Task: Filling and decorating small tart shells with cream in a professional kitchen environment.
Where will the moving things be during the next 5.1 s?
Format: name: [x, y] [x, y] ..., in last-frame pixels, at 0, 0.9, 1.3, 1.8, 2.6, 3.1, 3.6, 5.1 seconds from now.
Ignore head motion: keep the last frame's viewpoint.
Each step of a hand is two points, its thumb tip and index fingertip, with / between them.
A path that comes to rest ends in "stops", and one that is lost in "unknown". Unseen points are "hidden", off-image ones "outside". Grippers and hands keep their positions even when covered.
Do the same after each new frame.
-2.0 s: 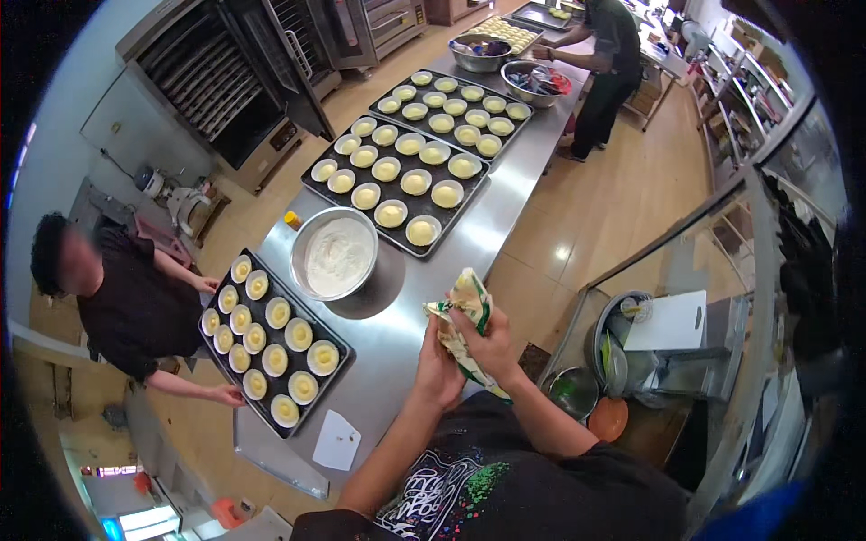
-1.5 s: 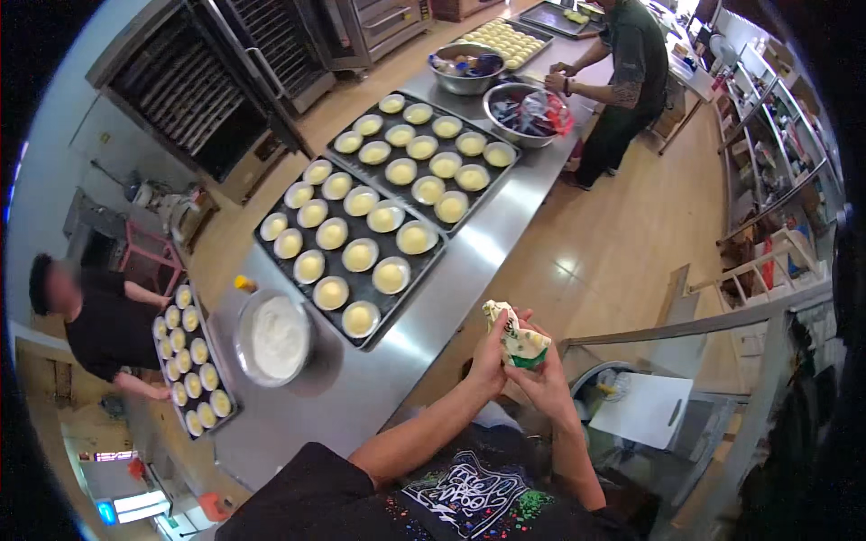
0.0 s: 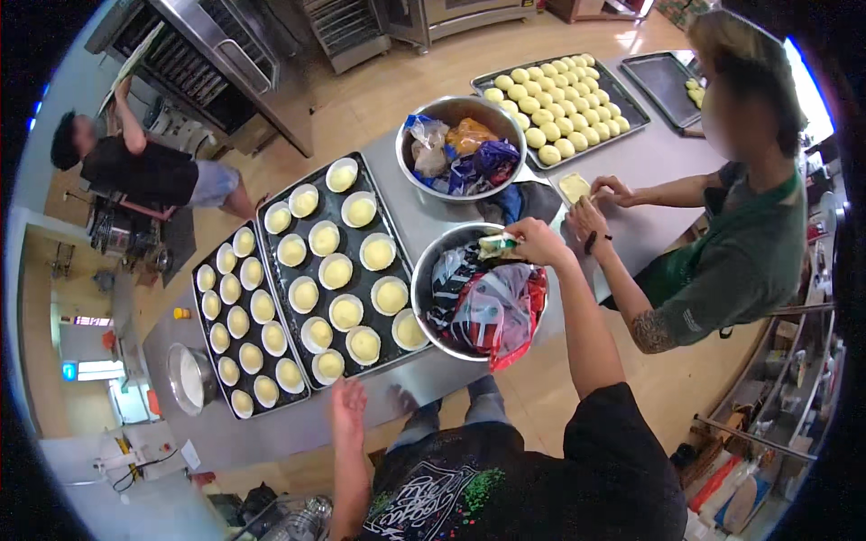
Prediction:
green and white cream piping bag: [498, 246] [493, 260] [483, 270] [499, 266] stops
orange filling bag with blue ends: [471, 137] [471, 137] [471, 137] [457, 148] [468, 123] [289, 351] [292, 497] outside
left hand: [338, 384]/[342, 375] [355, 413]/[353, 405] [350, 420]/[350, 411] [351, 440]/[351, 432] [341, 415]/[336, 405] [311, 363]/[251, 307] [325, 483]/[287, 460] [332, 526]/[302, 517]
right hand: [517, 251]/[508, 241] [510, 258]/[501, 253] [498, 256]/[487, 252] [465, 149]/[469, 146] [477, 96]/[474, 92] [243, 266]/[238, 265] [287, 486]/[275, 456] outside/[294, 540]

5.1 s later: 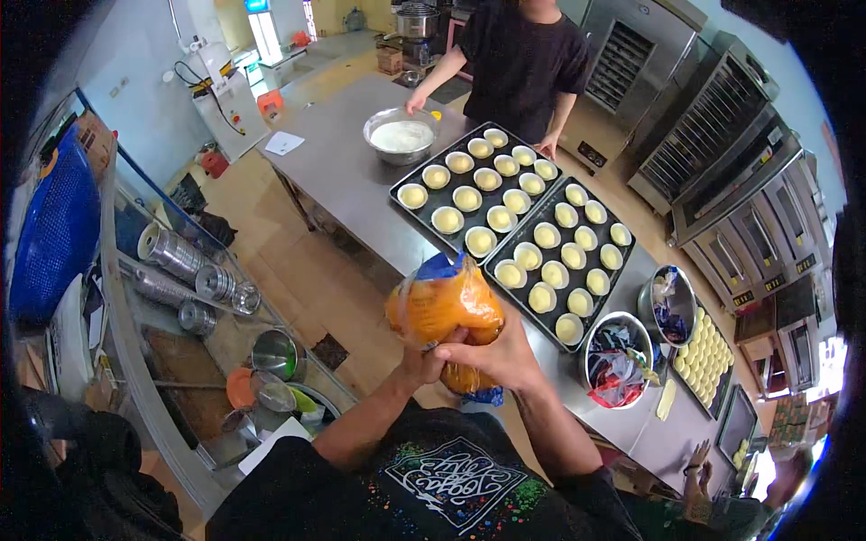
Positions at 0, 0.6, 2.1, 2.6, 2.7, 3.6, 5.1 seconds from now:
orange filling bag with blue ends: [449, 319] [484, 301] [301, 308] [335, 341] [351, 354] [394, 374] [318, 116]
left hand: [461, 331]/[453, 293] [486, 330]/[460, 297] [296, 323]/[302, 304] [332, 352]/[341, 347] [352, 364]/[360, 359] [389, 390]/[400, 382] [311, 113]/[322, 114]
right hand: [443, 351]/[453, 289] [484, 309]/[482, 283] [350, 309]/[345, 300] [421, 332]/[424, 334] [437, 330]/[438, 333] [483, 344]/[481, 337] [363, 125]/[363, 126]

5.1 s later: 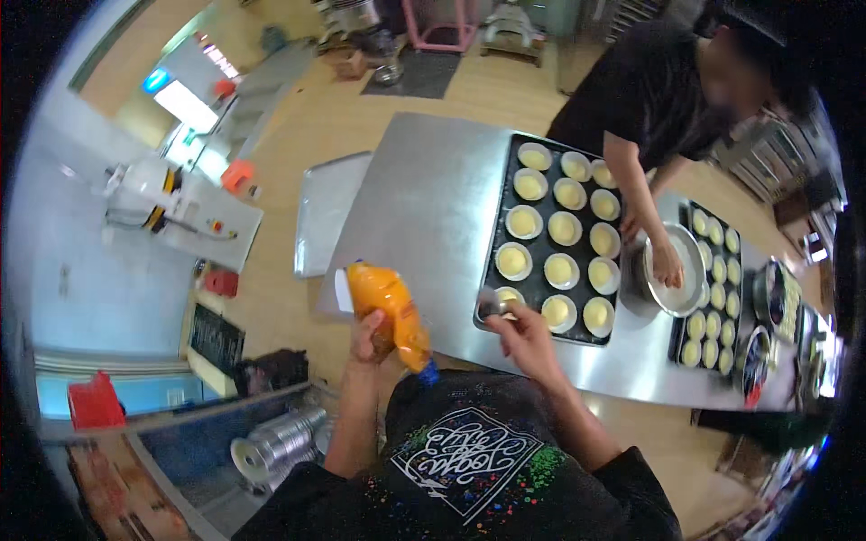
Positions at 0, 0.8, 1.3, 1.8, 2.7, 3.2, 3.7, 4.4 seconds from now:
orange filling bag with blue ends: [390, 314] [431, 274] [482, 319] [463, 333] [443, 329] [471, 340] [442, 354] [457, 356]
metal spoon: [492, 307] [448, 337] [574, 372] [529, 340] [492, 340] [569, 346] [598, 317] [591, 319]
left hand: [375, 314]/[385, 294] [436, 304]/[458, 279] [489, 334]/[486, 296] [476, 350]/[459, 312] [461, 353]/[438, 314] [479, 359]/[473, 327] [442, 355]/[422, 330] [461, 359]/[437, 331]
right hand: [492, 328]/[488, 323] [448, 341]/[455, 312] [577, 391]/[576, 385] [549, 356]/[546, 353] [499, 352]/[495, 358] [578, 356]/[572, 359] [603, 334]/[604, 324] [598, 330]/[596, 326]

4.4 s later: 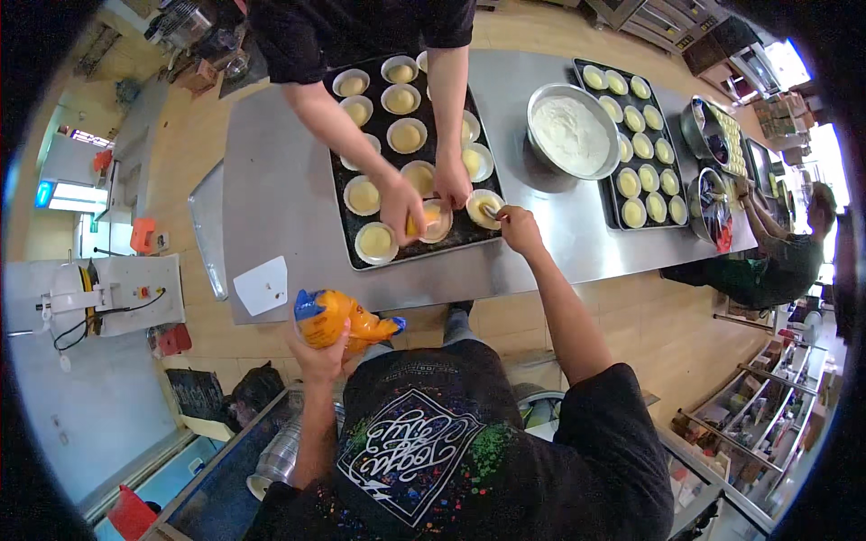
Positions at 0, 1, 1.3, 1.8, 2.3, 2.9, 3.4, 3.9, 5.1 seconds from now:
orange filling bag with blue ends: [338, 321] [388, 300] [388, 292] [384, 300] [371, 316] [334, 329] [368, 318] [366, 317] [341, 317]
metal spoon: [491, 212] [502, 206] [448, 274] [436, 291] [431, 273] [445, 222] [437, 233] [438, 213] [372, 302]
left hand: [344, 322]/[305, 303] [394, 311]/[358, 280] [397, 306]/[372, 267] [394, 316]/[371, 290] [370, 334]/[345, 305] [340, 340]/[300, 321] [374, 330]/[345, 307] [373, 332]/[341, 304] [356, 334]/[318, 303]
right hand: [504, 221]/[501, 217] [515, 222]/[506, 221] [469, 283]/[464, 283] [456, 298]/[451, 301] [445, 278]/[436, 281] [457, 233]/[455, 229] [454, 244]/[450, 238] [447, 230]/[446, 225] [391, 306]/[386, 309]

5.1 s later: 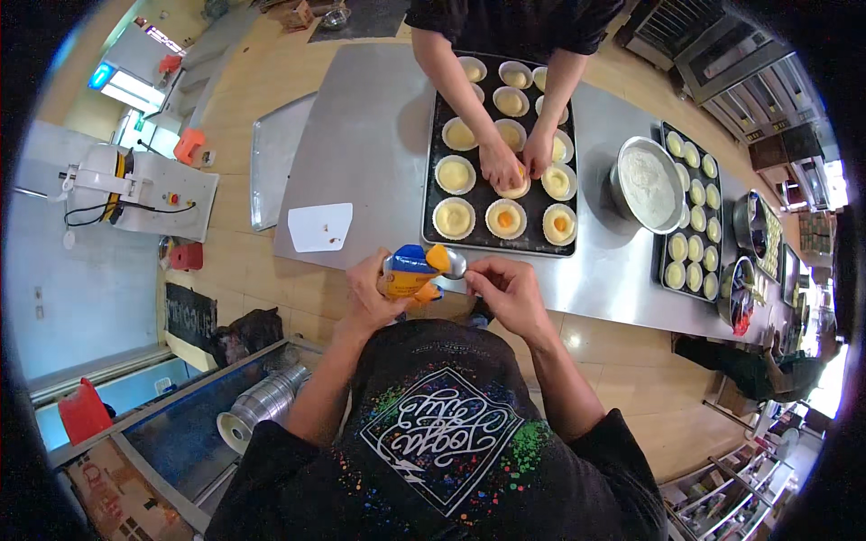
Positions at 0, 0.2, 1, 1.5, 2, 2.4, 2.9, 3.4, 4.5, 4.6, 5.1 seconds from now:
orange filling bag with blue ends: [410, 275] [406, 279] [366, 278] [384, 269] [390, 266] [400, 261] [385, 272] [351, 281] [385, 249] [386, 246] [393, 243]
metal spoon: [457, 268] [443, 278] [459, 231] [462, 223] [431, 247] [437, 249] [466, 191] [458, 185] [432, 201] [419, 213] [427, 224]
left hand: [420, 297]/[391, 254] [413, 295]/[394, 262] [367, 291]/[345, 270] [389, 279]/[370, 263] [393, 276]/[375, 258] [398, 274]/[378, 255] [389, 287]/[366, 265] [349, 294]/[333, 280] [382, 264]/[356, 236] [383, 261]/[359, 229] [389, 257]/[373, 225]
right hand: [474, 277]/[468, 278] [463, 280]/[455, 282] [472, 243]/[471, 236] [475, 238]/[473, 231] [452, 259]/[445, 253] [455, 264]/[445, 261] [475, 211]/[468, 212] [469, 196]/[469, 190] [447, 216]/[442, 210] [440, 228]/[434, 222] [444, 237]/[436, 233]

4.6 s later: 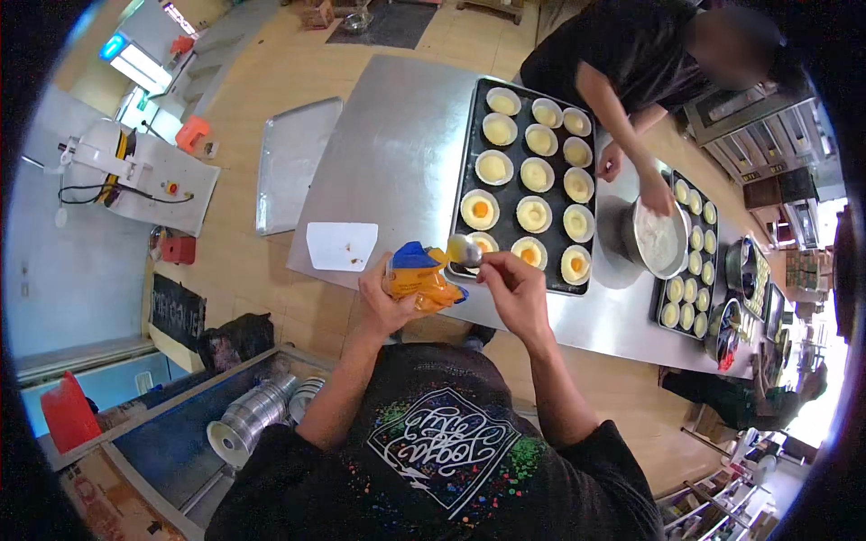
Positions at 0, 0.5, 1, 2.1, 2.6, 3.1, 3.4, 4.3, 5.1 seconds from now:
orange filling bag with blue ends: [422, 277] [436, 277] [435, 284] [427, 280] [445, 275] [463, 279] [459, 277] [457, 301] [491, 286]
metal spoon: [468, 253] [479, 267] [538, 233] [538, 215] [553, 207] [505, 259] [498, 261] [584, 222] [580, 224]
left hand: [418, 292]/[395, 256] [431, 291]/[416, 257] [437, 292]/[417, 272] [418, 286]/[406, 268] [439, 284]/[431, 267] [452, 280]/[447, 265] [453, 279]/[447, 262] [442, 305]/[412, 283] [483, 281]/[456, 261]
right hand: [488, 270]/[482, 264] [495, 280]/[487, 276] [546, 251]/[539, 246] [548, 229]/[548, 228] [561, 223]/[561, 219] [523, 277]/[518, 272] [513, 283]/[508, 277] [590, 237]/[589, 231] [588, 237]/[589, 233]

